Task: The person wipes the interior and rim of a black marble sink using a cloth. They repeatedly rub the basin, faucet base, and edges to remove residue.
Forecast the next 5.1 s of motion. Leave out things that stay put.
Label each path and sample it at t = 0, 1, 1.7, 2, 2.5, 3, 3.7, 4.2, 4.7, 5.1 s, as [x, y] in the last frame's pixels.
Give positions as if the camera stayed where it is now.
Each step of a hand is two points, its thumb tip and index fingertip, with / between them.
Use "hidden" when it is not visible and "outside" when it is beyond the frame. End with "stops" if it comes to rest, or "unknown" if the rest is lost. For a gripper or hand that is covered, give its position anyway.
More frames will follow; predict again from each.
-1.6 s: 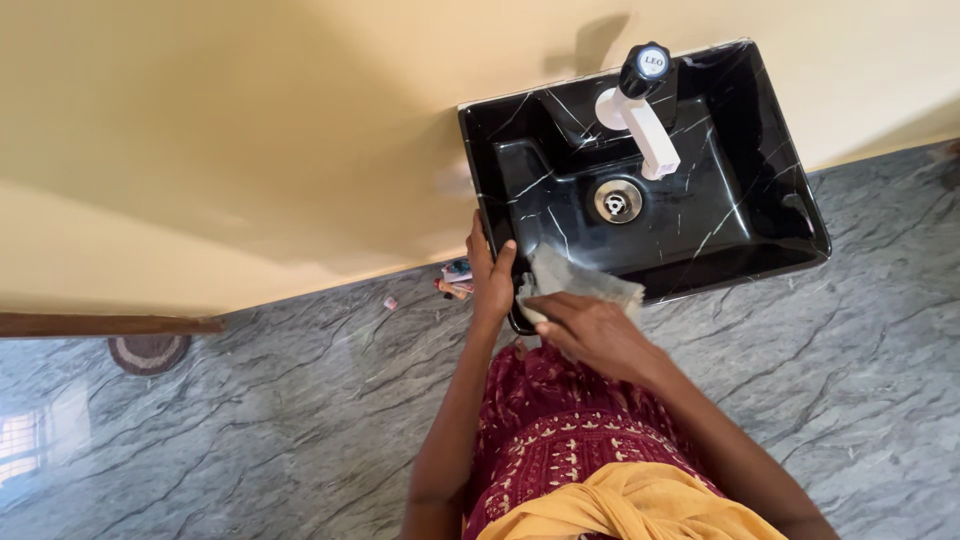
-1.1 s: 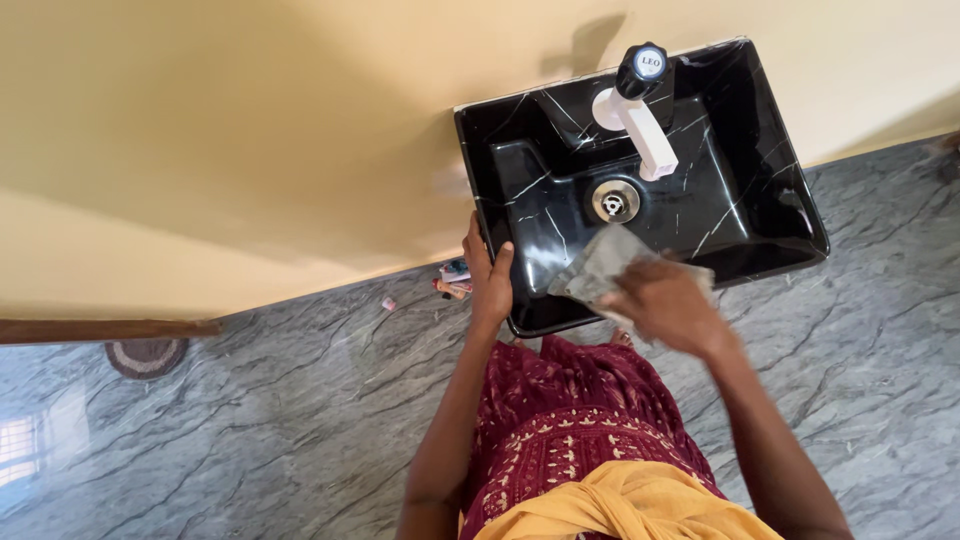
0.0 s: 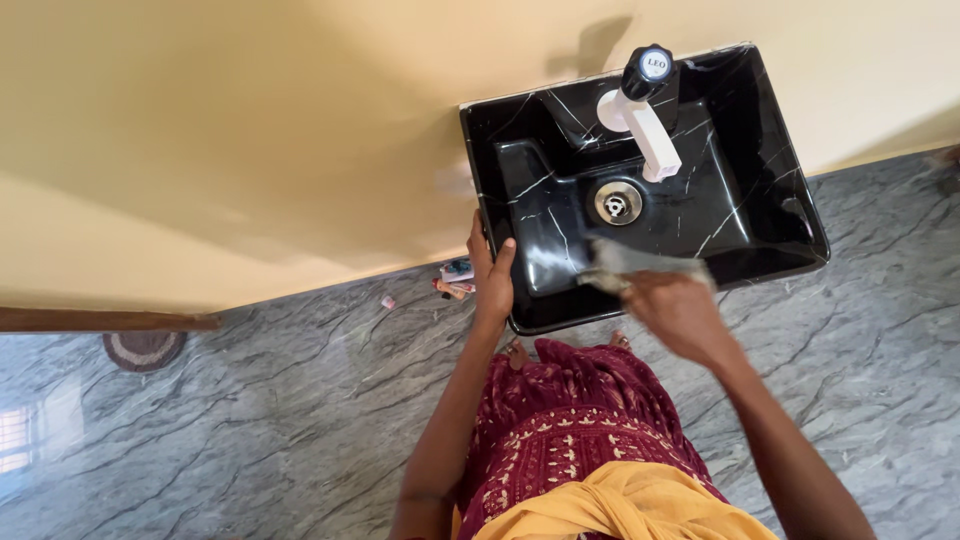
grey cleaning cloth: [642, 270] [473, 170] [489, 241] [476, 168] [492, 238] [534, 307] [603, 289] [647, 287] [617, 275] [526, 227]
left hand: [511, 239]/[477, 211] [442, 252]/[458, 221] [427, 260]/[438, 224] [441, 257]/[443, 223] [427, 262]/[439, 221] [504, 253]/[468, 215] [502, 257]/[468, 215] [503, 257]/[468, 215] [500, 256]/[465, 216] [497, 251]/[464, 218]
right hand: [625, 291]/[632, 289] [455, 181]/[470, 115] [469, 266]/[483, 204] [455, 184]/[472, 120] [465, 251]/[486, 192] [523, 321]/[533, 310] [577, 295]/[593, 313] [605, 299]/[627, 305] [586, 295]/[599, 300] [518, 270]/[496, 215]

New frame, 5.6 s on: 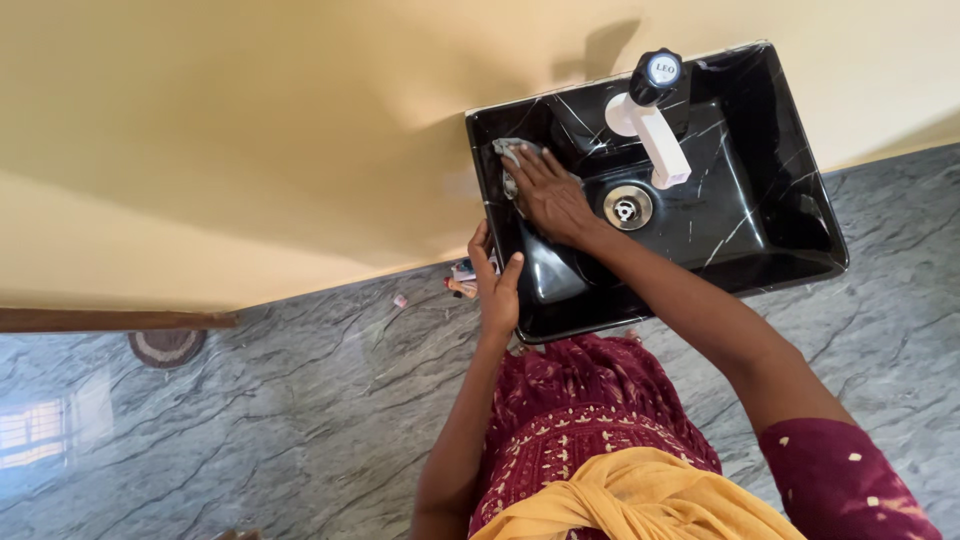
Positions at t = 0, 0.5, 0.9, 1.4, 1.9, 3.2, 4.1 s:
grey cleaning cloth: [525, 171] [581, 95] [544, 120] [493, 156] [520, 162] [573, 231] [585, 100]
left hand: [521, 251]/[485, 221] [519, 251]/[484, 222] [519, 252]/[484, 222] [516, 254]/[483, 222] [517, 254]/[483, 222] [549, 214]/[540, 204] [546, 218]/[512, 188]
right hand: [522, 199]/[510, 157] [590, 134]/[583, 84] [545, 147]/[531, 112] [522, 182]/[490, 151] [526, 194]/[517, 171] [608, 214]/[599, 209] [574, 144]/[579, 92]

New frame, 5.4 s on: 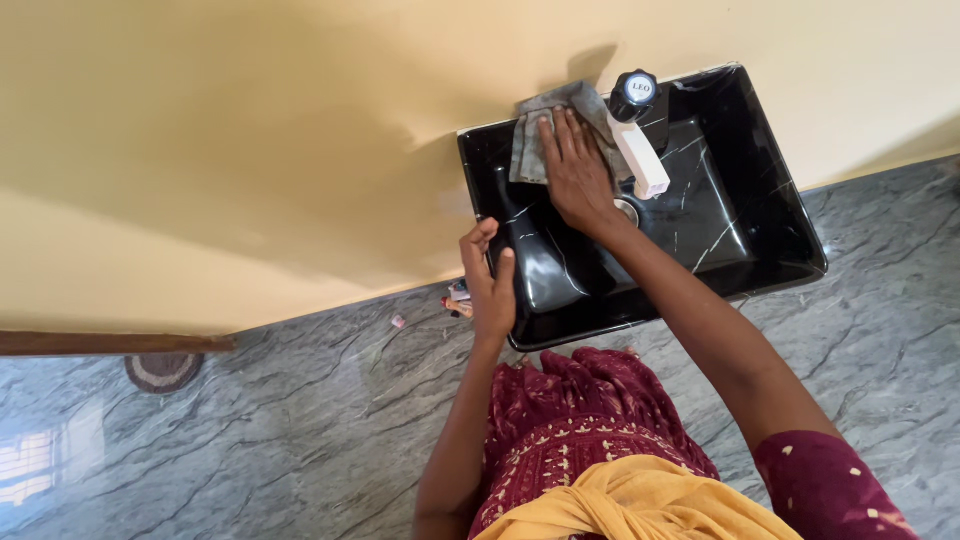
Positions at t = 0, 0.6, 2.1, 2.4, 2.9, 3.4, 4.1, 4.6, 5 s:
grey cleaning cloth: [561, 135] [519, 143] [502, 178] [518, 254] [503, 214] [504, 214] [487, 224] [493, 291] [525, 321]
left hand: [509, 246]/[490, 222] [485, 249]/[471, 226] [475, 273]/[467, 248] [468, 273]/[461, 247] [471, 270]/[464, 247] [458, 262]/[448, 245] [419, 249]/[387, 234] [436, 247]/[410, 226] [470, 269]/[438, 225]
right hand: [558, 164]/[548, 115] [469, 177]/[487, 122] [487, 208]/[489, 173] [523, 291]/[509, 256] [537, 229]/[534, 209] [528, 250]/[492, 233] [502, 261]/[465, 243] [475, 334]/[484, 321] [473, 358]/[485, 340]

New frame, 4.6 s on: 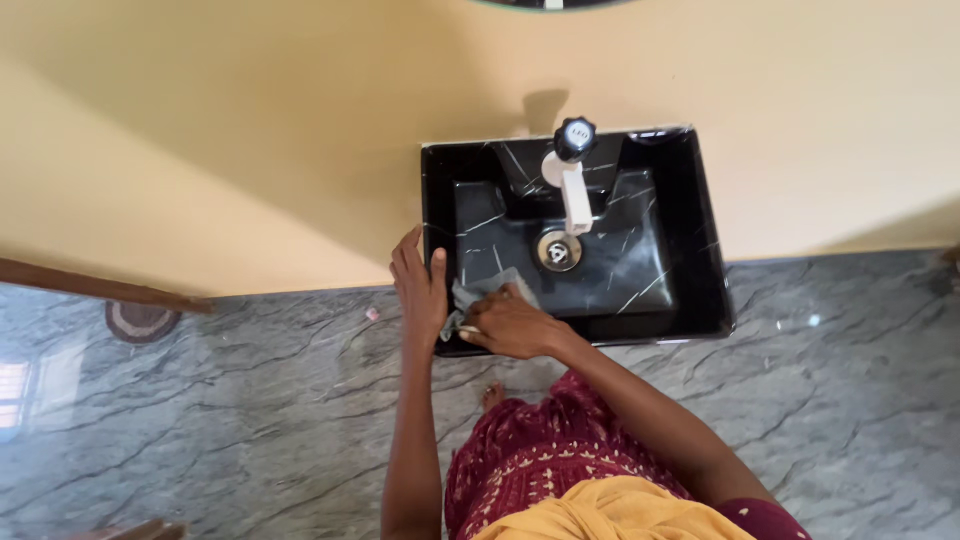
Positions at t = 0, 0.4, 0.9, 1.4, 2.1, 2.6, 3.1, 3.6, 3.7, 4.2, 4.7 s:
grey cleaning cloth: [486, 301] [512, 332] [618, 325] [592, 325] [708, 315] [525, 322] [506, 252] [492, 218] [507, 234] [615, 239] [533, 249]
left hand: [440, 252]/[418, 230] [466, 280]/[443, 234] [474, 281]/[449, 236] [475, 281]/[450, 236] [470, 285]/[446, 241] [470, 281]/[446, 239] [470, 269]/[446, 241] [468, 276]/[444, 242] stops
right hand: [464, 338]/[472, 330] [460, 359]/[472, 346] [571, 341]/[556, 325] [551, 333]/[557, 341] [685, 324]/[682, 328] [479, 351]/[490, 342] [494, 297]/[481, 257] [495, 250]/[476, 220] [516, 262]/[487, 236] [616, 261]/[592, 236] [535, 281]/[505, 253]

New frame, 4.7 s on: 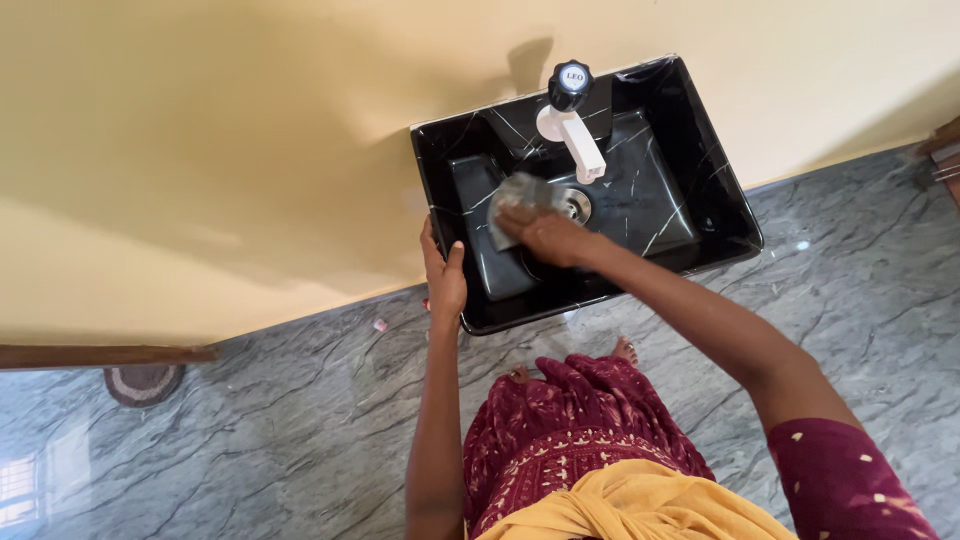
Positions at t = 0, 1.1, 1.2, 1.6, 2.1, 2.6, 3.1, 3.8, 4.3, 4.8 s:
grey cleaning cloth: [525, 206] [637, 217] [642, 219] [637, 145] [635, 148] [634, 133] [593, 199] [567, 202] [628, 183] [636, 126]
left hand: [459, 244]/[430, 215] [462, 244]/[431, 213] [461, 245]/[432, 217] [467, 233]/[433, 206] [519, 286]/[523, 248] [526, 283]/[523, 244] [527, 286]/[524, 243] [524, 279]/[514, 224] [524, 279]/[516, 232] [531, 281]/[520, 238]
right hand: [534, 239]/[497, 216] [629, 255]/[636, 238] [637, 257]/[639, 236] [620, 191]/[618, 157] [607, 191]/[612, 152] [597, 173]/[613, 131] [556, 241]/[571, 193] [566, 252]/[562, 204] [605, 233]/[615, 181] [625, 156]/[625, 127]

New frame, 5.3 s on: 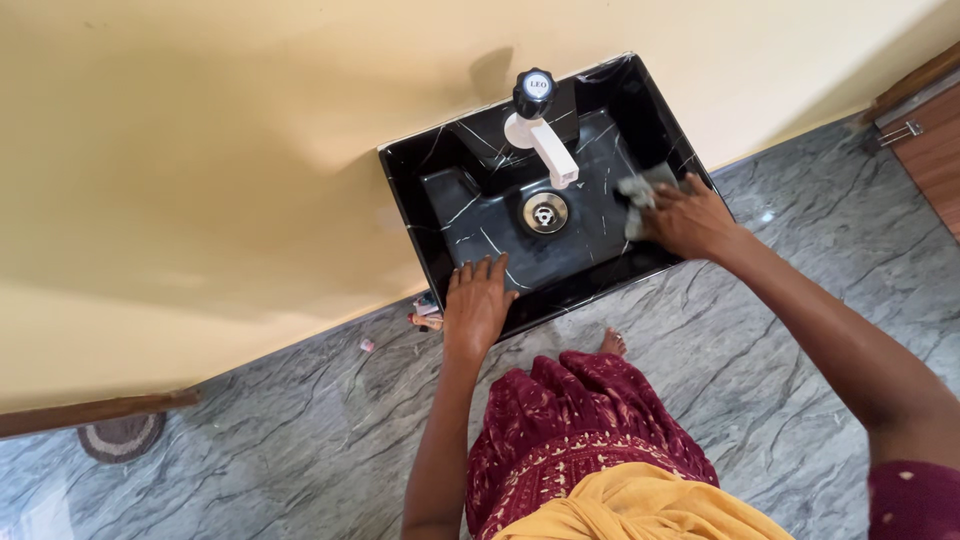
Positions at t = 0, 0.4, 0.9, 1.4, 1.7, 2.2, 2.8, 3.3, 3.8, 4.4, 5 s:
grey cleaning cloth: [646, 199] [648, 157] [630, 115] [644, 176] [618, 117] [673, 210] [619, 137] [664, 252] [540, 302] [647, 263] [514, 324]
left hand: [514, 294]/[500, 254] [511, 294]/[495, 253] [499, 297]/[485, 256] [492, 298]/[478, 262] [493, 300]/[479, 265] [490, 298]/[477, 263] [494, 297]/[481, 262] [494, 299]/[479, 266] [490, 292]/[478, 266] [462, 290]/[459, 279] [474, 292]/[464, 285]
right hand: [646, 230]/[642, 208] [656, 192]/[656, 169] [633, 155]/[644, 143] [649, 195]/[634, 175] [611, 135]/[602, 113] [686, 237]/[668, 223] [621, 161]/[609, 144] [672, 262]/[658, 247] [491, 354]/[498, 327] [630, 311]/[625, 272] [492, 385]/[475, 340]

